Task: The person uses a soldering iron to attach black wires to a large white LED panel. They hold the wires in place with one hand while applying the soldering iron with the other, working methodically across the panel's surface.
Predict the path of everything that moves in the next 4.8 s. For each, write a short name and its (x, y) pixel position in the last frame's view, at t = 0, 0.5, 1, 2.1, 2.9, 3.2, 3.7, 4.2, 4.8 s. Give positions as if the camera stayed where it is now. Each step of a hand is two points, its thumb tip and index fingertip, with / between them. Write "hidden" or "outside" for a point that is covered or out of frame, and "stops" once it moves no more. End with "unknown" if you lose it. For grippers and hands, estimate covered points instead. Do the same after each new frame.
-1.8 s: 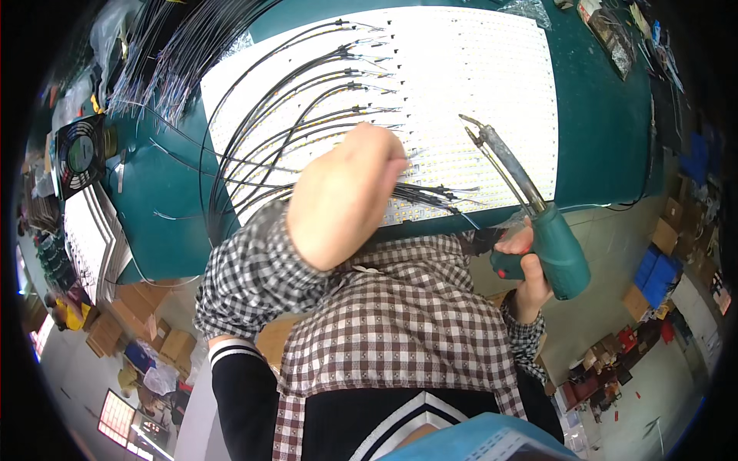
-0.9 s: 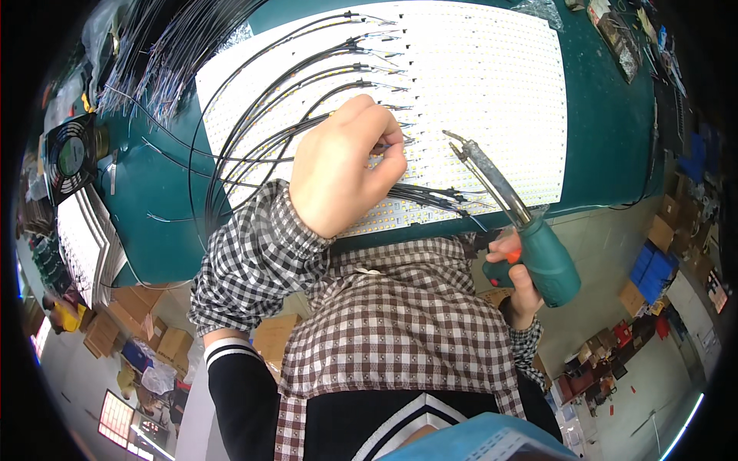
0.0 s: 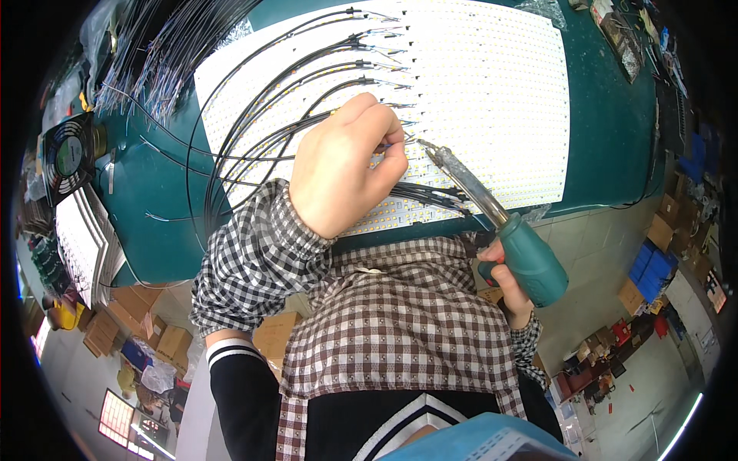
green soldering gun: (512, 232) (521, 232) (527, 231) (515, 233) (531, 238) (550, 240) (552, 241) (551, 238) (546, 234)
black wire: hidden hidden hidden hidden hidden (284, 189) (274, 186) (289, 173) (301, 185)
left hand: (392, 148)/(387, 144) (392, 145)/(389, 142) (396, 144)/(394, 140) (395, 146)/(393, 140) (394, 150)/(393, 139) (411, 208)/(414, 199) (374, 180)/(381, 168) (418, 174)/(428, 163) (396, 161)/(390, 155)
right hand: (477, 270)/(498, 227) (484, 271)/(501, 231) (495, 266)/(511, 225) (480, 272)/(502, 226) (496, 275)/(510, 238) (530, 277)/(523, 231) (532, 277)/(529, 225) (531, 272)/(525, 223) (526, 272)/(517, 227)

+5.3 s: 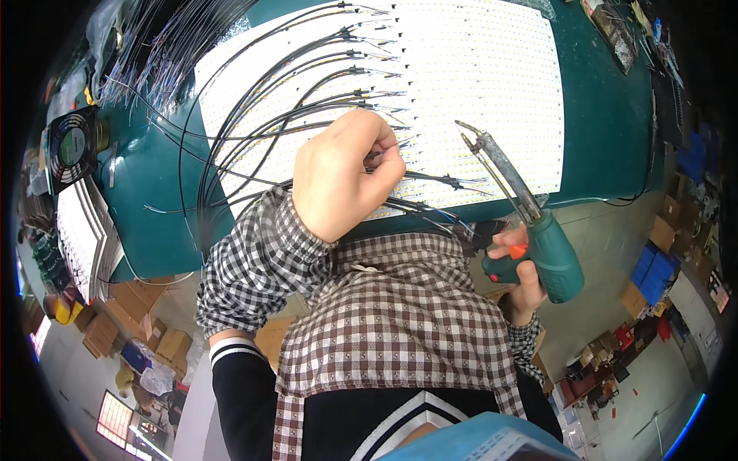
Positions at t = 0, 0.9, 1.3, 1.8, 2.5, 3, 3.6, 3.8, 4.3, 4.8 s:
green soldering gun: (539, 226) (525, 235) (513, 233) (508, 233) (503, 231) (515, 232) (530, 230) (530, 230) (513, 232) (506, 229)
right hand: (519, 268)/(510, 227) (510, 272)/(497, 242) (482, 272)/(499, 229) (476, 272)/(495, 227) (471, 271)/(493, 227) (481, 269)/(499, 228) (512, 265)/(501, 230) (512, 265)/(500, 230) (481, 267)/(499, 227) (475, 268)/(496, 225)

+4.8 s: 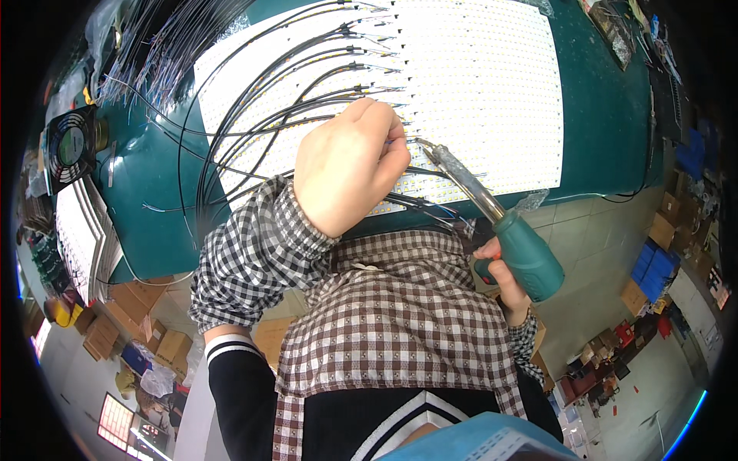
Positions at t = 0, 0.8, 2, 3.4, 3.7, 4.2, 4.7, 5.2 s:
green soldering gun: (506, 226) (519, 227) (549, 228) (508, 236) (504, 234) (511, 235) (520, 233) (522, 233)
black wire: (284, 173) (285, 174) (276, 158) stops
left hand: (392, 142)/(388, 139) (396, 144)/(387, 140) (406, 163)/(406, 155) (387, 156)/(385, 149) (387, 157)/(385, 150) (387, 157)/(384, 150) (392, 166)/(395, 159) (395, 160)/(393, 153)
right hand: (475, 265)/(496, 221) (485, 263)/(500, 229) (532, 264)/(527, 216) (477, 273)/(493, 233) (474, 273)/(492, 230) (478, 272)/(497, 230) (505, 267)/(497, 227) (505, 270)/(501, 226)

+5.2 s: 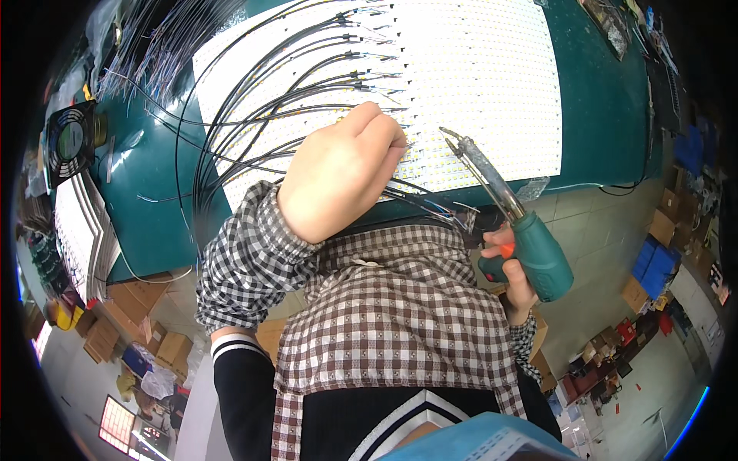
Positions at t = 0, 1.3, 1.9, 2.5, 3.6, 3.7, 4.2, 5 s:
green soldering gun: (524, 226) (507, 230) (511, 231) (536, 225) (543, 219) (541, 222) (531, 228) (512, 240)
left hand: (394, 151)/(392, 145) (396, 149)/(388, 142) (396, 150)/(389, 143) (411, 192)/(412, 182) (386, 151)/(388, 146) (383, 147)/(383, 144) (387, 155)/(385, 150) (389, 155)/(385, 149)
right hand: (508, 263)/(503, 219) (476, 268)/(494, 225) (478, 268)/(496, 226) (519, 264)/(513, 220) (526, 257)/(521, 210) (523, 260)/(519, 212) (513, 269)/(506, 227) (478, 282)/(494, 234)

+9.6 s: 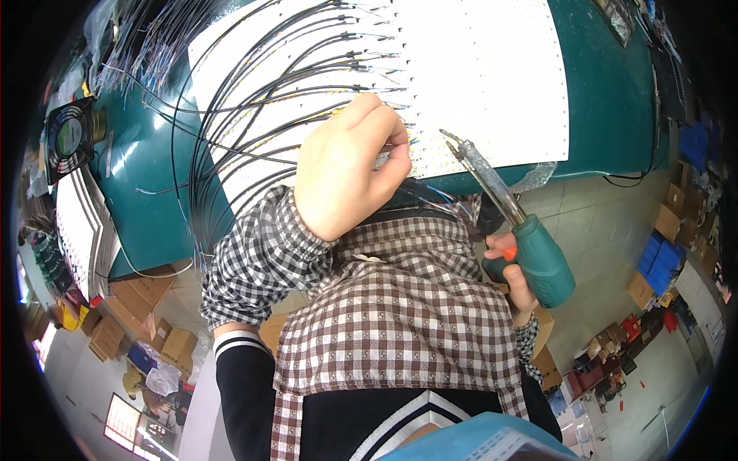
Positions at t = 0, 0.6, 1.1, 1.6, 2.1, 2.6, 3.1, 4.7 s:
green soldering gun: (525, 230) (512, 233) (508, 231) (518, 232) (541, 228) (537, 225) (524, 234) (508, 239)
black wire: hidden hidden hidden hidden (325, 189) (295, 183) stops
left hand: (399, 149)/(393, 144) (398, 147)/(392, 142) (397, 146)/(394, 143) (398, 145)/(395, 142) (423, 182)/(427, 176) (385, 151)/(383, 144) (388, 151)/(387, 148) (390, 160)/(389, 156)
right hand: (493, 269)/(507, 228) (478, 270)/(498, 230) (475, 269)/(499, 226) (486, 269)/(501, 232) (523, 268)/(512, 238) (520, 267)/(510, 226) (493, 273)/(503, 239) (473, 276)/(498, 235)

